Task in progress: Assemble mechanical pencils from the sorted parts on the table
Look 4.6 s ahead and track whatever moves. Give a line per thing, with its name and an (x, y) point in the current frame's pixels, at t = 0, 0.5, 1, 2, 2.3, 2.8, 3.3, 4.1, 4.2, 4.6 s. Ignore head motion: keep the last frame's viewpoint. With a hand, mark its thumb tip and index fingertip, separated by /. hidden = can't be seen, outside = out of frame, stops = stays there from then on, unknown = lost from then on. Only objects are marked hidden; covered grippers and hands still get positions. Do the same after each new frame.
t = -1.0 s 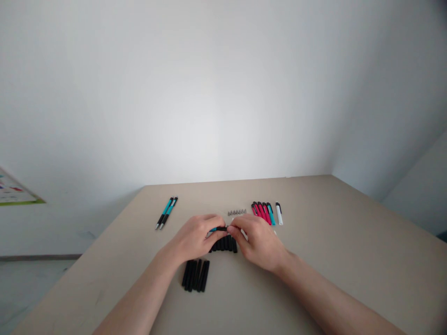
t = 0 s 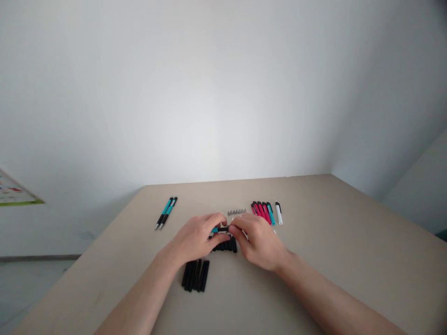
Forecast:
teal and black mechanical pencil: (217, 230) (220, 228) (223, 227) (214, 221) (220, 219) (215, 222) (221, 219) (214, 225) stops
black rubber grip: (235, 245) (235, 245) (235, 245) (235, 245) (235, 243) (234, 244) (235, 238) (236, 220) stops
left hand: (228, 234)/(225, 232) (226, 231)/(223, 234) (226, 229)/(222, 238) (222, 222)/(219, 228) (222, 221)/(217, 231) (224, 222)/(221, 230) (222, 222)/(215, 233) (222, 225)/(219, 233) (223, 226)/(220, 232) (223, 228)/(223, 228)
right hand: (233, 227)/(236, 238) (233, 229)/(229, 232) (233, 225)/(241, 240) (232, 254)/(234, 238) (236, 251)/(234, 239) (238, 253)/(232, 240) (242, 242)/(232, 234) (244, 223)/(229, 217) stops

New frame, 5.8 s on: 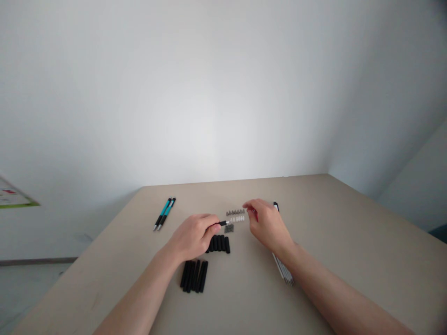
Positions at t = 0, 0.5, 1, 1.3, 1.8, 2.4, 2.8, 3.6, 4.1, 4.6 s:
silver cone tip: (244, 211) (243, 210) (243, 211) (245, 212) (247, 206) (232, 219) (228, 222) stops
left hand: (218, 225)/(216, 235) (222, 224)/(222, 229) (220, 224)/(217, 232) (221, 227)/(218, 229) (220, 224)/(223, 226) (219, 222)/(218, 231) (219, 222)/(219, 231) (222, 228)/(222, 227) stops
right hand: (251, 210)/(243, 209) (251, 213)/(241, 211) (248, 212)/(242, 211) (249, 213)/(245, 214) (251, 208)/(247, 210) (239, 220)/(233, 222) (235, 223)/(229, 226) (230, 223)/(226, 224) (232, 226)/(229, 226) (233, 227)/(229, 225)

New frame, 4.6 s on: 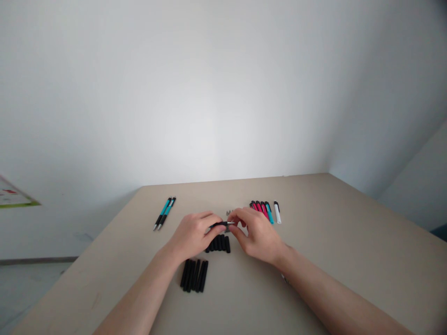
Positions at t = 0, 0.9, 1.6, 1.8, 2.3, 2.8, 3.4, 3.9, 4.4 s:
teal and black mechanical pencil: (214, 225) (214, 225) (216, 216) (216, 216) (221, 215) (219, 215) (218, 209) (210, 210) (213, 220)
black rubber grip: (221, 223) (221, 224) (226, 215) (226, 216) (232, 213) (232, 214) (233, 210) (220, 222) (217, 236)
silver cone tip: (230, 223) (228, 223) (234, 215) (233, 215) hidden hidden hidden hidden (221, 247)
left hand: (222, 226)/(222, 228) (222, 227)/(221, 228) (216, 217)/(214, 219) (217, 218)/(215, 220) (216, 215)/(217, 219) (215, 215)/(214, 218) (211, 209)/(205, 205) (206, 203)/(194, 188) (214, 209)/(207, 192)
right hand: (233, 227)/(230, 225) (233, 225)/(231, 227) (239, 214)/(240, 223) (236, 214)/(238, 224) (242, 207)/(247, 223) (241, 208)/(249, 225) (244, 206)/(246, 222) (229, 228)/(229, 239) (226, 238)/(224, 244)

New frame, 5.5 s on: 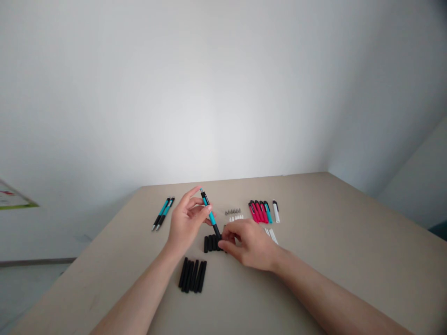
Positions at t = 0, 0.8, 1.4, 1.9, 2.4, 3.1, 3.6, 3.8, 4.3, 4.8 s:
teal and black mechanical pencil: (211, 215) (199, 208) (185, 210) (182, 209) (181, 210) (174, 206) (172, 205) (173, 205) (169, 213) (171, 209)
black rubber grip: (217, 230) (202, 222) hidden hidden hidden hidden hidden hidden (165, 222) hidden
silver cone tip: hidden (204, 231) hidden hidden hidden hidden hidden hidden (162, 229) hidden
left hand: (211, 206)/(201, 188) (201, 207)/(198, 202) (184, 212)/(184, 212) (176, 212)/(177, 216) (177, 214)/(176, 217) (171, 209)/(169, 211) (170, 210)/(166, 210) (170, 210)/(166, 210) (166, 208)/(161, 209) (168, 211)/(157, 202)
right hand: (222, 245)/(225, 246) (225, 234)/(225, 239) (226, 236)/(222, 238) (225, 236)/(221, 238) (226, 236)/(221, 239) stops

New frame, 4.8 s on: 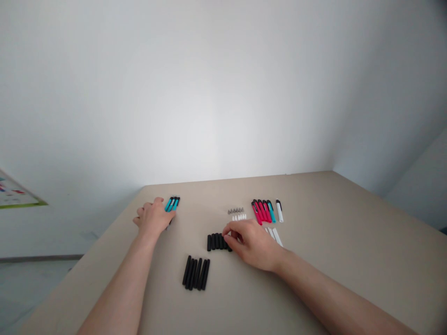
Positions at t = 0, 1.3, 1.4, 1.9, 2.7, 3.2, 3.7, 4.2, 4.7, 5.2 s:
left hand: (172, 210)/(161, 200) (168, 214)/(165, 213) (168, 215)/(165, 213) (172, 213)/(169, 208) (174, 212)/(170, 208) (171, 213)/(169, 206) (171, 213)/(171, 206) (176, 212)/(177, 205) (177, 211)/(176, 204) (168, 200)/(173, 194)
right hand: (228, 237)/(224, 240) (228, 238)/(224, 241) (228, 238)/(224, 242) (228, 238)/(225, 241) (228, 238)/(225, 241) (228, 238)/(224, 241) (228, 238)/(224, 241) (228, 238)/(224, 242) (228, 239)/(224, 242) (265, 199)/(261, 200)

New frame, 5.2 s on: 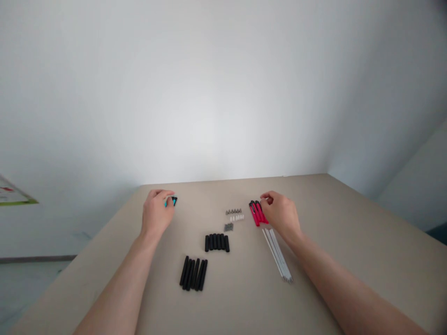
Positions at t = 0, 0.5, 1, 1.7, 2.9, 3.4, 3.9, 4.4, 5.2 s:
teal barrel with black clip: (270, 213) (270, 214) (270, 214) (258, 201) (227, 219) (226, 219) (226, 218) stops
thin white refill: (272, 253) (272, 253) (272, 253) (272, 253) (272, 253) (272, 253) (269, 255) (255, 233) (253, 209)
left hand: (167, 199)/(172, 194) (196, 209)/(200, 212) (182, 209)/(185, 213) (209, 218)/(215, 212) (214, 218)/(214, 219) stops
right hand: (264, 200)/(260, 201) (274, 208)/(272, 208) (274, 210)/(275, 210) (259, 203)/(262, 209) (268, 226)/(266, 228) (266, 226)/(266, 230) (264, 234)/(264, 238) (252, 219)/(253, 227) (250, 202)/(243, 200)

